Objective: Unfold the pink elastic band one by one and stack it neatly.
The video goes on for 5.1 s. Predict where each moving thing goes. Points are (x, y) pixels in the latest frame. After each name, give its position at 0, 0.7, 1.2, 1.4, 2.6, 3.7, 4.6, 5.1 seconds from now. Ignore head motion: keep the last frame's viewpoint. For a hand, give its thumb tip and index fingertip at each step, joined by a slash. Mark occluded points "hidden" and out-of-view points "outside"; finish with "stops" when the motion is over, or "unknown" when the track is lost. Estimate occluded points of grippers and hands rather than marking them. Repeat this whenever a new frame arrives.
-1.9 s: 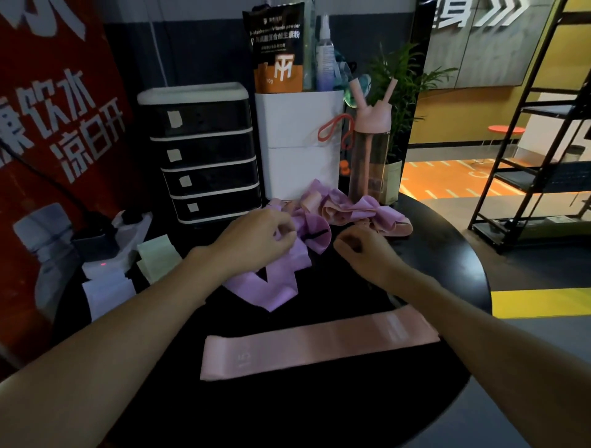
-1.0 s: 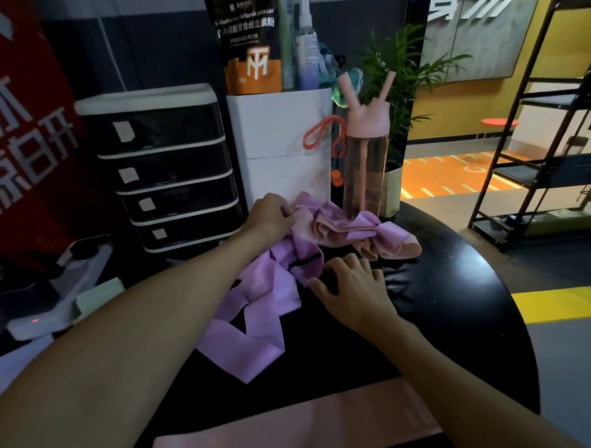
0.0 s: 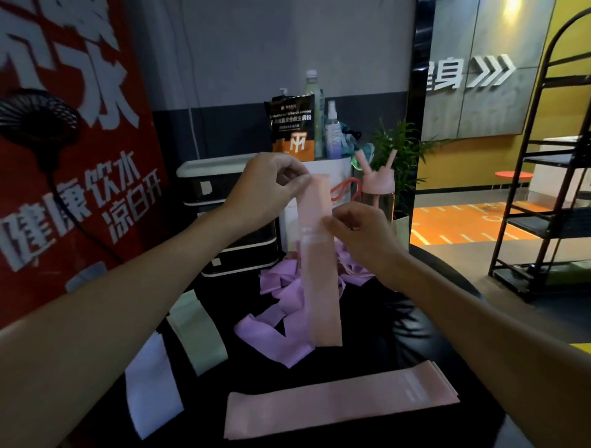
pink elastic band: (319, 261) (293, 272) (310, 283) (308, 286) (311, 262) (331, 350) (340, 397) (350, 396)
left hand: (307, 177)/(309, 179) (270, 193)/(273, 197) (310, 261)/(308, 238) (308, 235)/(306, 237) (312, 251)/(314, 250) (262, 355)/(269, 338) (269, 394)/(269, 391) (298, 429)/(301, 393)
right hand: (326, 218)/(328, 226) (320, 242)/(319, 243) (318, 225)/(325, 221) (321, 224)/(321, 226) (334, 212)/(331, 182) (419, 304)/(413, 301) (419, 376)/(415, 376) (421, 407)/(405, 381)

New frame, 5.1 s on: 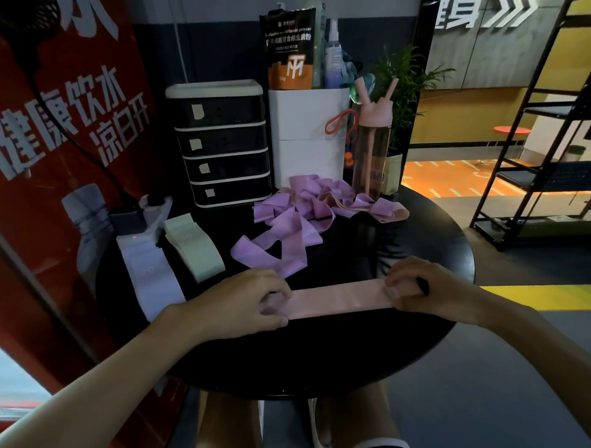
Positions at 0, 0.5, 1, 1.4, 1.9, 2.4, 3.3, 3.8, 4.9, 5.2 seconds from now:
pink elastic band: (393, 215) (393, 215) (393, 215) (393, 215) (371, 204) (360, 197) (329, 169) (321, 170) (299, 186) (299, 174)
left hand: (289, 319)/(292, 294) (288, 319)/(293, 297) (298, 296)/(300, 289) (321, 203)/(320, 211) (335, 188)/(321, 200) (331, 177)/(331, 184) (304, 120)/(307, 116) (292, 104)/(303, 102) (279, 97)/(287, 95) (279, 99)/(287, 105)
right hand: (394, 307)/(383, 287) (397, 305)/(386, 284) (394, 282)/(388, 273) (362, 228)/(362, 233) (353, 237)/(355, 231) (356, 236)/(357, 232) (330, 125)/(327, 131) (309, 108)/(307, 100) (301, 98)/(303, 96) (301, 93)/(307, 103)

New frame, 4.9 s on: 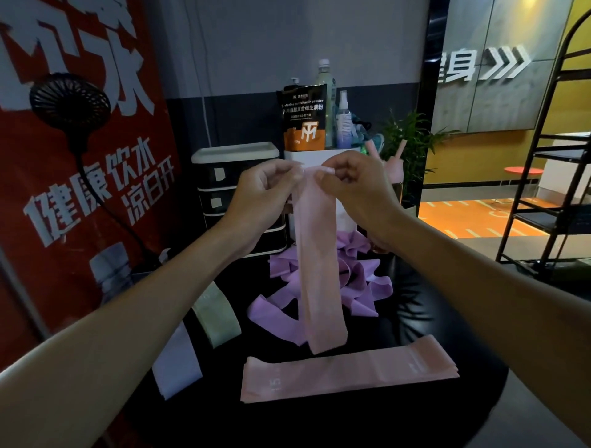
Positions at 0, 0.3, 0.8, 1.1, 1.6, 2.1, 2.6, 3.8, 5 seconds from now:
pink elastic band: (319, 259) (319, 247) (319, 252) (322, 261) (319, 263) (315, 268) (322, 267) (342, 345) (371, 371)
stack of pink elastic bands: (349, 372) (349, 372) (349, 372) (349, 372) (349, 372) (349, 372) (349, 372) (349, 372) (371, 372)
left hand: (297, 172)/(304, 169) (297, 174)/(305, 179) (297, 177)/(302, 177) (302, 183)/(300, 171) (305, 188)/(301, 161) (305, 193)/(298, 171) (307, 187)/(294, 171) (276, 345)/(279, 334) (326, 393)/(329, 368)
right hand: (317, 172)/(320, 171) (318, 168)/(323, 177) (318, 173)/(324, 175) (320, 189)/(325, 170) (328, 191)/(326, 175) (324, 193)/(324, 183) (325, 198)/(323, 171) (431, 312)/(422, 308) (428, 387)/(413, 356)

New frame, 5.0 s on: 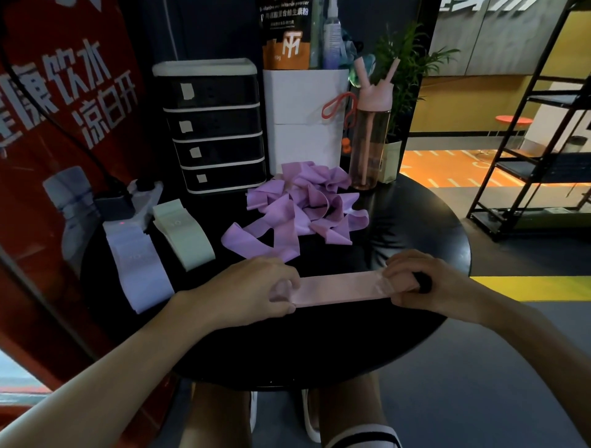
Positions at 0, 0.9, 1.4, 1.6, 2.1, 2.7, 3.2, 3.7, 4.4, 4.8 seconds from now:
pink elastic band: (340, 287) (321, 290) stops
pink elastic band: hidden hidden (280, 171) (281, 172) (280, 163) (281, 123) (277, 133) (283, 135) (282, 144) (298, 167)
stack of pink elastic bands: (340, 289) (321, 291) stops
left hand: (296, 308)/(300, 286) (269, 185)/(269, 191) (279, 174)/(275, 178) (280, 178)/(280, 180) (274, 166)/(276, 167) (267, 85)/(273, 78) (245, 38)/(246, 24) (229, 75)/(233, 71) (241, 97)/(236, 75) (270, 93)/(270, 73)
right hand: (391, 302)/(380, 276) (317, 189)/(317, 190) (306, 196)/(310, 196) (305, 195)/(312, 199) (306, 194)/(310, 197) (302, 131)/(307, 117) (296, 108)/(300, 118) (292, 104)/(298, 113) (289, 108)/(272, 74) (283, 86)/(279, 70)

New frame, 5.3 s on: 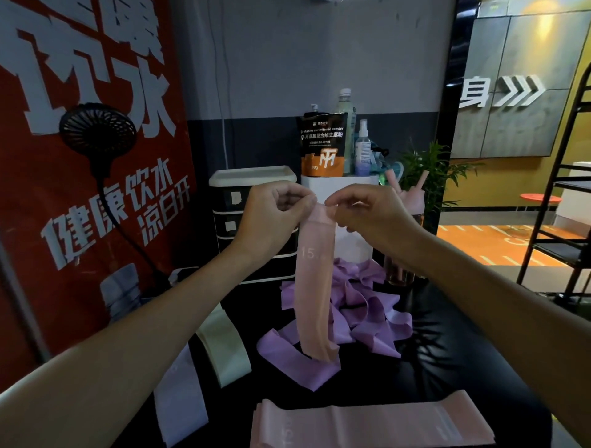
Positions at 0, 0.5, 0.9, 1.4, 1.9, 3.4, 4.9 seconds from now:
pink elastic band: (314, 285) (324, 276) (324, 268) (330, 292) (350, 357) (366, 431) hidden
stack of pink elastic bands: (369, 427) (369, 427) (369, 427) (369, 427) (369, 427) (363, 424) (370, 406)
left hand: (311, 199)/(315, 197) (318, 186)/(319, 204) (310, 185)/(313, 190) (269, 217)/(273, 223) (234, 293)/(241, 302) (283, 402)/(279, 387) (299, 424)/(284, 417)
right hand: (328, 211)/(324, 206) (331, 197)/(335, 210) (321, 247)/(319, 226) (348, 318)/(337, 297) (441, 401)/(409, 357) (439, 403)/(425, 375) (460, 414)/(446, 396)

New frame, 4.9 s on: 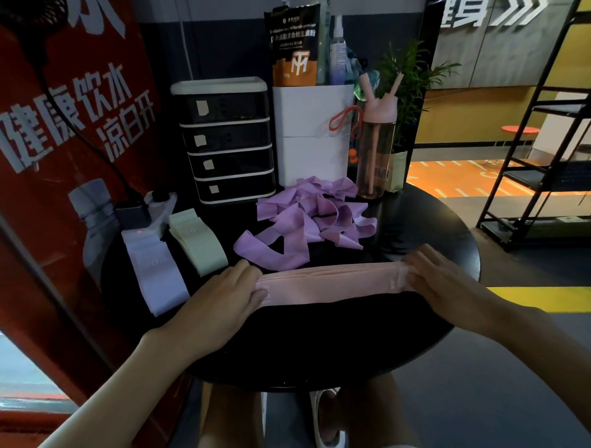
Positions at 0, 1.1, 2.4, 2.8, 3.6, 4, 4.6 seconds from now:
stack of pink elastic bands: (332, 284) (334, 296) (353, 216) (356, 200) (365, 298) (354, 304) (354, 310)
left hand: (268, 290)/(257, 291) (251, 289)/(240, 269) (342, 166)/(343, 163) (339, 236)/(351, 226) (327, 303)/(339, 308) (340, 294)/(333, 279) (349, 307)/(323, 266)
right hand: (405, 279)/(396, 269) (414, 281)/(406, 283) (353, 100)/(346, 113) (367, 95)/(369, 101) (376, 245)/(379, 249) (351, 264)/(347, 262) (344, 284)/(335, 257)

